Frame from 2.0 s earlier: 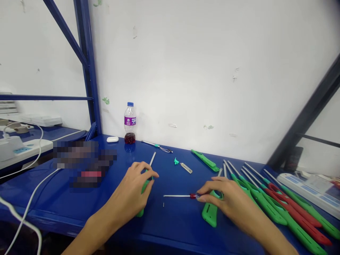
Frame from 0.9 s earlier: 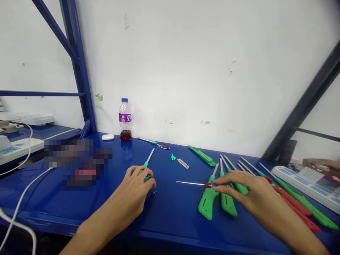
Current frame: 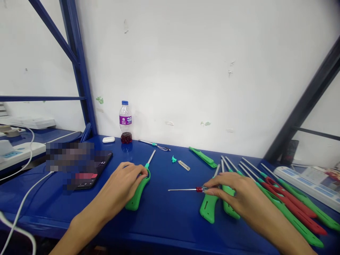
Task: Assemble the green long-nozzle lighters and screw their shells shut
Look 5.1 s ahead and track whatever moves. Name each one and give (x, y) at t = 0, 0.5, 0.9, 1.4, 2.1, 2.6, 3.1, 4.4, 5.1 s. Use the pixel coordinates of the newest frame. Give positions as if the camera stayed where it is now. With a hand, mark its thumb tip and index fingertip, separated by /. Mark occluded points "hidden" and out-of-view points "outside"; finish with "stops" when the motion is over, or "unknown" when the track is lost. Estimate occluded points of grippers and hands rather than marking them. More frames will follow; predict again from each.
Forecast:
small red-handled screwdriver: (195, 189) (187, 188) (182, 186) (187, 176) (183, 179) (157, 183) (145, 189) stops
left hand: (145, 173)/(147, 179) (141, 173)/(142, 176) (144, 173)/(149, 175) (148, 177)/(155, 183) (155, 186)/(163, 188) (143, 194)/(152, 188) (134, 198)/(139, 203) (132, 195)/(136, 202) (137, 204)/(138, 204)
right hand: (204, 189)/(202, 190) (197, 188)/(194, 188) (191, 182)/(186, 178) (202, 174)/(200, 168) (199, 176)/(198, 173) (163, 188)/(166, 169) (148, 195)/(148, 178) (150, 191)/(153, 181) (149, 189)/(154, 175)

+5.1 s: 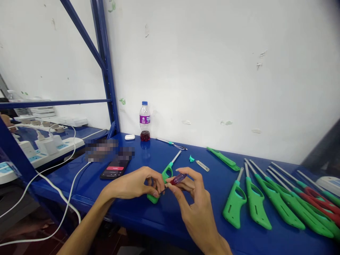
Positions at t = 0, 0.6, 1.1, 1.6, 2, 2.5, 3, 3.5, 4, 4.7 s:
green long-nozzle lighter: (165, 177) (171, 180) (173, 181) (172, 182) (172, 182) (173, 181) (172, 182) (173, 181) (173, 182) (179, 183)
small red-handled screwdriver: (171, 183) (188, 180) (186, 179) (185, 179) (183, 181) (181, 181) (180, 182) (179, 182) (175, 183) (180, 184)
left hand: (161, 197)/(162, 196) (179, 197)/(181, 198) (175, 195)/(181, 192) (171, 194)/(182, 188) (170, 196)/(178, 194) (171, 196)/(176, 195) (171, 196)/(178, 195) (171, 196)/(175, 199) (172, 196)/(172, 198) (175, 197)/(181, 201)
right hand: (173, 184)/(177, 171) (190, 180)/(191, 159) (188, 181)/(189, 161) (187, 181)/(189, 160) (185, 183)/(184, 161) (184, 184)/(180, 163) (183, 185)/(178, 163) (180, 186)/(174, 164) (176, 186)/(169, 166) (179, 186)/(174, 167)

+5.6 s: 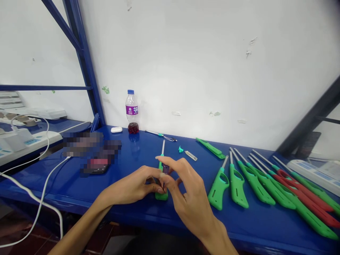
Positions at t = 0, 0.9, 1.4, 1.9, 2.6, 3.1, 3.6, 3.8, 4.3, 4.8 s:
small red-handled screwdriver: (165, 174) (172, 176) (170, 175) (170, 172) (168, 174) (171, 176) (170, 172) (168, 177) stops
right hand: (166, 174)/(157, 158) (173, 169)/(165, 158) (173, 173)/(160, 156) (166, 172)/(163, 153) (174, 170)/(162, 157) (175, 169)/(166, 156) (171, 172)/(164, 163) (174, 168)/(165, 161) (174, 169)/(166, 155) (172, 172)/(162, 161)

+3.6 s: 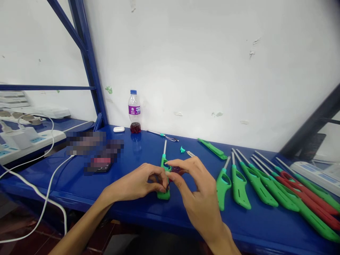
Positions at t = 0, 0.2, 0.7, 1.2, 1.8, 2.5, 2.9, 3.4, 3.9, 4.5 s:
green long-nozzle lighter: (164, 174) (164, 173) (164, 173) (164, 173) (164, 173) (163, 174) (165, 174) (165, 173) (169, 186) (170, 188)
small red-handled screwdriver: (173, 172) (171, 177) (170, 175) (170, 178) (171, 177) (170, 178) (173, 175) (172, 174) (177, 176) (174, 183)
left hand: (165, 190)/(167, 192) (165, 190)/(166, 192) (166, 189)/(167, 192) (165, 190)/(166, 193) (165, 190)/(167, 193) (166, 189)/(166, 193) (164, 190)/(167, 193) (164, 191)/(168, 193) (170, 208)/(181, 190) (173, 214)/(180, 186)
right hand: (173, 171)/(167, 163) (176, 168)/(168, 161) (176, 169)/(168, 155) (174, 172)/(164, 161) (175, 174)/(163, 159) (175, 175)/(163, 156) (170, 173)/(162, 164) (171, 172)/(164, 160) (174, 177)/(166, 166) (163, 182)/(161, 177)

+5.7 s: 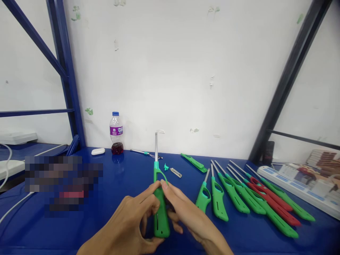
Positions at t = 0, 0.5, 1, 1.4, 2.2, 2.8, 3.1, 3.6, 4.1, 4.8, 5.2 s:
green long-nozzle lighter: (160, 197) (159, 195) (160, 194) (178, 179) (275, 203) (269, 201) stops
small red-handled screwdriver: hidden hidden hidden hidden hidden hidden hidden (213, 178) (176, 183) (173, 193) (168, 196)
left hand: (155, 235)/(155, 221) (158, 233)/(155, 220) (156, 232)/(168, 211) (160, 215)/(167, 198) (156, 203)/(164, 197) (152, 196)/(155, 183) (152, 197)/(157, 186) (151, 195)/(159, 189) (152, 193)/(158, 193) (149, 189)/(152, 192) (145, 193)/(148, 199)
right hand: (161, 180)/(153, 187) (160, 179)/(154, 182) (161, 180)/(162, 178) (181, 165)/(172, 168) (262, 184)/(262, 187) (263, 184)/(264, 190) (271, 179)/(269, 183) (211, 165)/(207, 162) (181, 177)/(183, 176) (179, 195)/(177, 196) (176, 202)/(174, 199)

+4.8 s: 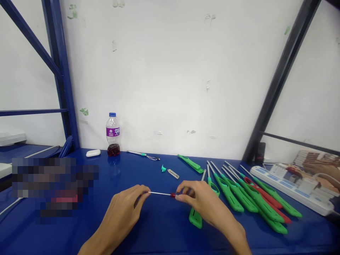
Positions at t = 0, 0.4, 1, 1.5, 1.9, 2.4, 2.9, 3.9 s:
small red-handled screwdriver: (171, 195) (166, 198) (163, 198) stops
green lighter shell half: (191, 163) (191, 163) (191, 163) (189, 162) (191, 160) (187, 161) (145, 180) hidden
left hand: (147, 192)/(150, 194) (142, 195)/(145, 201) (143, 198)/(150, 201) (142, 193)/(149, 190) (142, 192)/(149, 191) (143, 192)/(149, 191) (139, 175)/(136, 166) unknown
right hand: (176, 196)/(175, 197) (173, 204)/(172, 201) (189, 168)/(190, 168) (190, 166)/(191, 161) (192, 163)/(194, 158) (187, 164)/(188, 159) (159, 192)/(156, 175) (188, 168)/(188, 165)

